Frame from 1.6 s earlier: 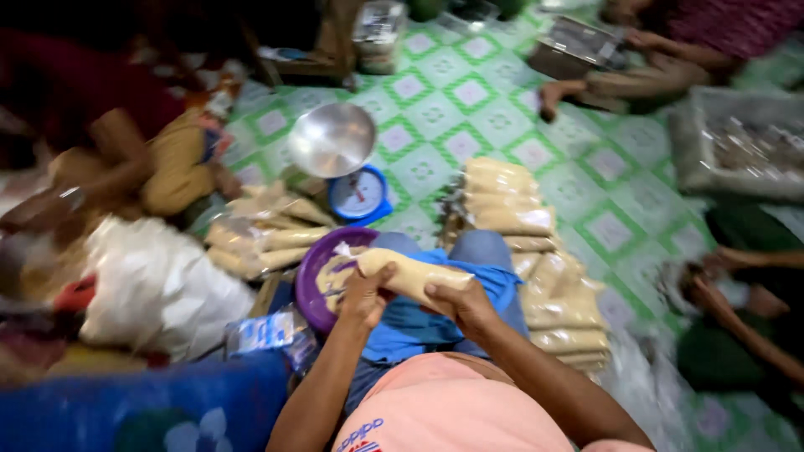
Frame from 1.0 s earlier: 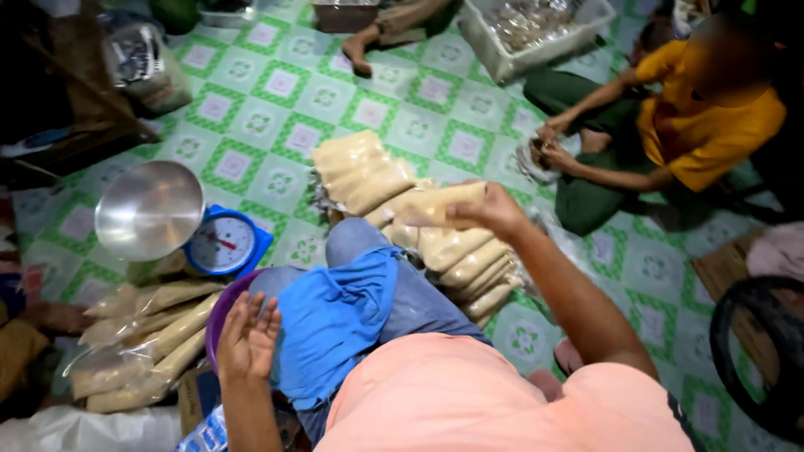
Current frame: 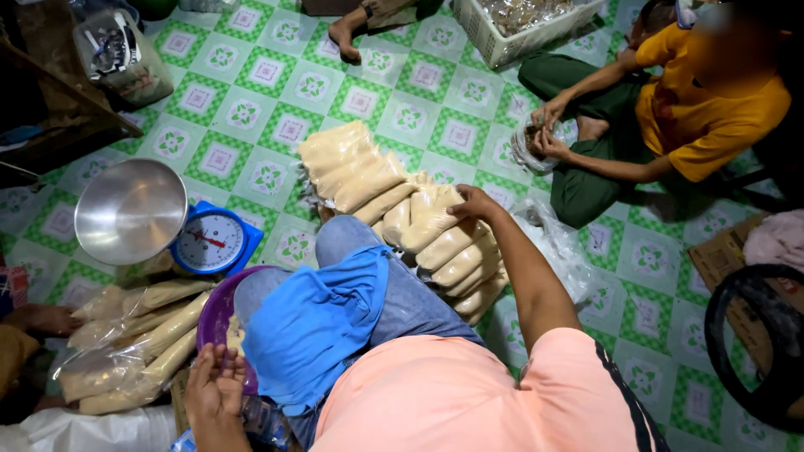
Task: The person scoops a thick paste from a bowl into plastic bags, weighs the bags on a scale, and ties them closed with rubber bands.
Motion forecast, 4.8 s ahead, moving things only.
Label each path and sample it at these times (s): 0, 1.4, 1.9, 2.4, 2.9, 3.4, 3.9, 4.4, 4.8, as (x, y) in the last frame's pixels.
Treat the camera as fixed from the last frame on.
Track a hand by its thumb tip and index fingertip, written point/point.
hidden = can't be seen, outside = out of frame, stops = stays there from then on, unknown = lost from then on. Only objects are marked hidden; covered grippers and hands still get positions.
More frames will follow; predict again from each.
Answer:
metal spoon: hidden (267, 321) (280, 313) (273, 317) (252, 325) (256, 342) (261, 345) (261, 345) hidden
left hand: (205, 353)/(208, 346) (220, 367)/(228, 373) (249, 337)/(254, 340) (254, 339)/(252, 330) (240, 345)/(236, 338) (248, 365)/(239, 363) (262, 376)/(260, 378) (270, 378)/(257, 367) (253, 355)/(251, 366)
right hand: (451, 213)/(452, 190) (400, 196)/(403, 169) unknown

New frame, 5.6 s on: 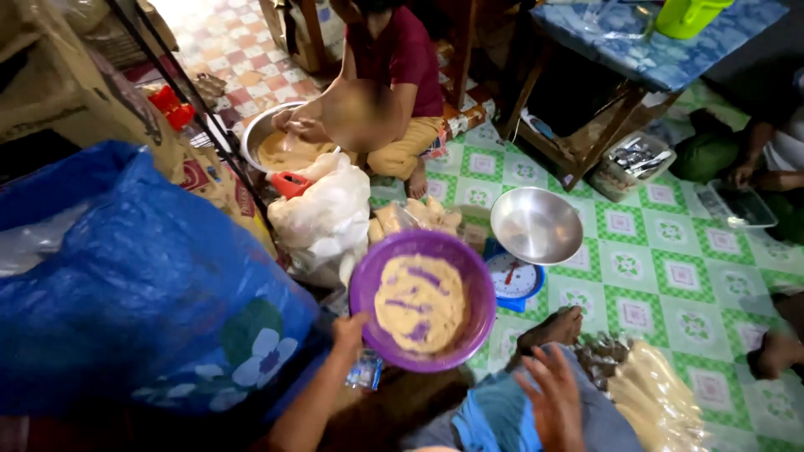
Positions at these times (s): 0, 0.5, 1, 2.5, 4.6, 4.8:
purple plastic bowl: (422, 300) (450, 297) (460, 280) (444, 302) (466, 293) (474, 294)
metal spoon: hidden hidden hidden (467, 306) hidden (433, 315)
left hand: (365, 315)/(367, 317) (363, 299)/(361, 302) (371, 293)/(365, 289) (444, 268)/(441, 276) (413, 295)/(415, 297) (402, 311)/(414, 307)
right hand: (540, 371)/(552, 347) (501, 371)/(493, 352) (506, 369)/(501, 361) (505, 381)/(504, 359) (504, 371)/(504, 351) (509, 370)/(508, 355)

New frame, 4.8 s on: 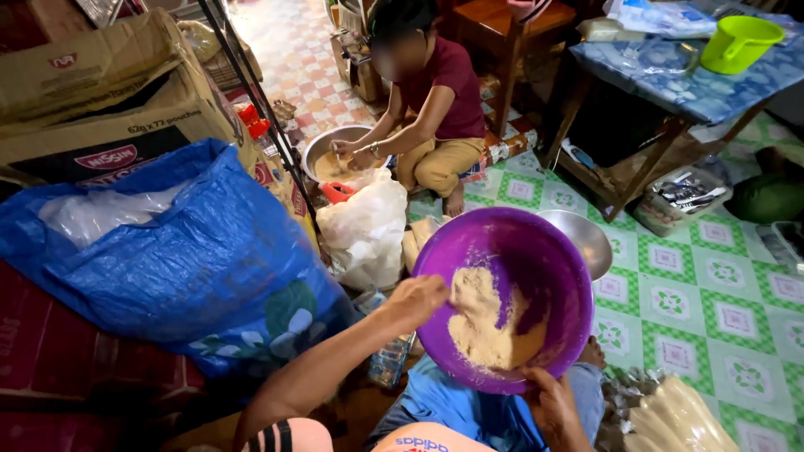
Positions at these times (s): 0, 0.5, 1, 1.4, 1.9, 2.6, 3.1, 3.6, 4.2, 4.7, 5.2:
purple plastic bowl: (502, 299) (500, 295) (509, 294) (497, 291) (509, 290) (507, 287) (512, 277) (467, 283) (469, 289) (468, 287) (492, 275)
metal spoon: (460, 305) (456, 236) (451, 299) (514, 306) (489, 304) (458, 280) (501, 243) (494, 262) hidden hidden (529, 323)
left hand: (432, 298)/(443, 296) (424, 258)/(433, 239) (440, 294)/(443, 293) (479, 335)/(500, 321) (455, 317)/(472, 308) (439, 289)/(451, 272) (454, 278)/(475, 256) (456, 271)/(475, 265) (504, 280)/(498, 271) (502, 293)/(499, 295) (497, 344)/(508, 340)
right hand: (530, 372)/(531, 359) (528, 371)/(529, 357) (531, 370)/(537, 353) (512, 365)/(518, 350) (522, 373)/(536, 362) (527, 373)/(539, 362) (534, 348)/(536, 347) (520, 361)/(524, 343) (514, 362)/(519, 347) (515, 363)/(520, 348) (509, 356)/(522, 349)

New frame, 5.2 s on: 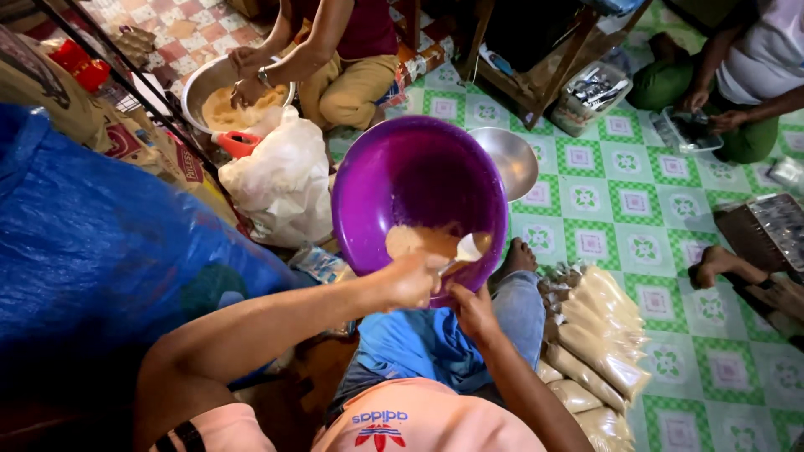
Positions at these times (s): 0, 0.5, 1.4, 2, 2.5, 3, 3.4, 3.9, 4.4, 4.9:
purple plastic bowl: (420, 210) (449, 203) (424, 221) (409, 215) (417, 216) (417, 218) (416, 222) (413, 216) (411, 212) (406, 217)
metal spoon: (462, 255) (422, 272) (406, 171) (424, 256) (403, 279) (367, 223) (358, 222) (349, 205) (410, 273) (427, 257)
left hand: (433, 283)/(443, 276) (391, 292)/(404, 278) (371, 186)/(392, 169) (379, 281)/(407, 256) (367, 284)/(395, 276) (334, 239)/(347, 228) (315, 248)/(336, 232) (315, 246)/(325, 220) (375, 285)/(390, 279) (411, 274)/(411, 277)
right hand: (447, 289)/(459, 280) (468, 286)/(481, 276) (465, 295)/(468, 278) (447, 285)/(448, 270) (456, 278)/(454, 265) (454, 276)/(459, 269) (455, 275)/(457, 270) (450, 274)/(452, 273) (446, 282)/(454, 263) (433, 288)/(447, 267)

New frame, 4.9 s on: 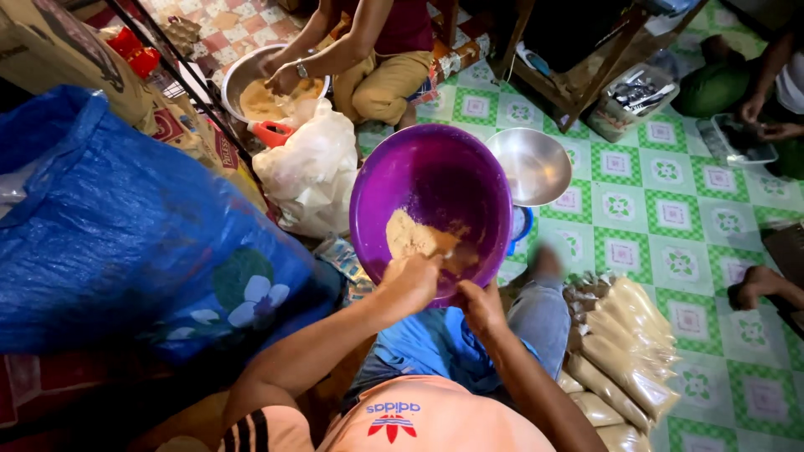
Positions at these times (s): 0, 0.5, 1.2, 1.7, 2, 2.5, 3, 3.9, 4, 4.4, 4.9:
purple plastic bowl: (431, 213) (437, 208) (427, 200) (412, 199) (421, 251) (436, 280) (436, 280) (442, 270) stops
metal spoon: (450, 255) (404, 222) (378, 235) (382, 235) (398, 280) (406, 298) (402, 291) (377, 293) (357, 300) (342, 316) hidden
left hand: (433, 271)/(433, 274) (362, 249)/(377, 230) (356, 256)/(353, 240) (364, 257)/(367, 264) (386, 297)/(389, 304) (399, 307)/(398, 320) (393, 300)/(394, 301) (369, 307)/(372, 310) (354, 312)/(354, 313) (339, 330)/(336, 334) (350, 299)/(345, 303)
right hand: (455, 286)/(470, 266) (471, 278)/(480, 262) (468, 261)/(473, 242) (455, 226)/(464, 210) (465, 271)/(472, 254) (464, 305)/(470, 297) (479, 307)/(509, 298) (512, 258)/(525, 241) (510, 259)/(525, 241) (510, 256)/(524, 238) (485, 254)/(493, 237)

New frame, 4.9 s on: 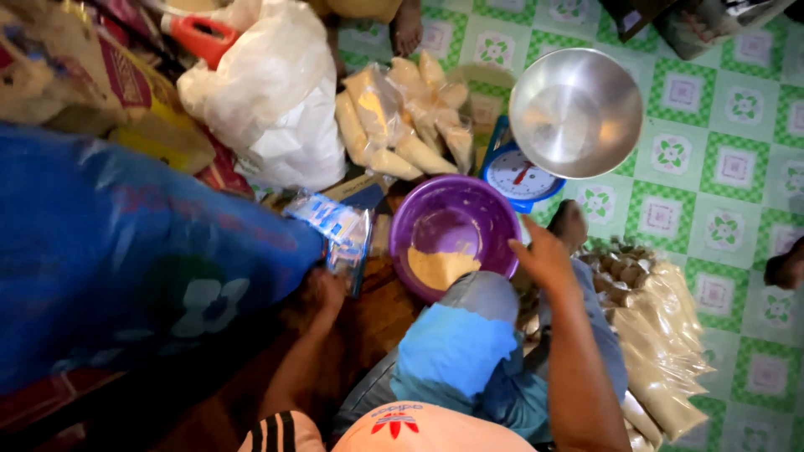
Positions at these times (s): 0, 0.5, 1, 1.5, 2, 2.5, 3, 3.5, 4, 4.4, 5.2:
open plastic bag of tan filling: (423, 156) (451, 163) (466, 158) (502, 167) (568, 264) (552, 320) (562, 317) (526, 299) (501, 293) (484, 290) (454, 264)
left hand: (345, 268)/(339, 272) (456, 152)/(417, 133) (463, 135)/(461, 136) (476, 123)/(471, 128) (525, 180)/(517, 179) (503, 230)/(517, 228) (525, 235)/(530, 232) (508, 237)/(522, 226) (494, 209)/(487, 198) (483, 203)/(479, 195) (453, 203)/(447, 173)
right hand: (511, 243)/(523, 219) (496, 242)/(503, 217) (502, 244)/(508, 220) (504, 238)/(513, 209) (459, 225)/(483, 184) (450, 269)/(466, 214) (463, 267)/(478, 234) (469, 246)/(466, 236) (459, 240)/(456, 229) (436, 252)/(447, 226) (446, 271)/(452, 261)

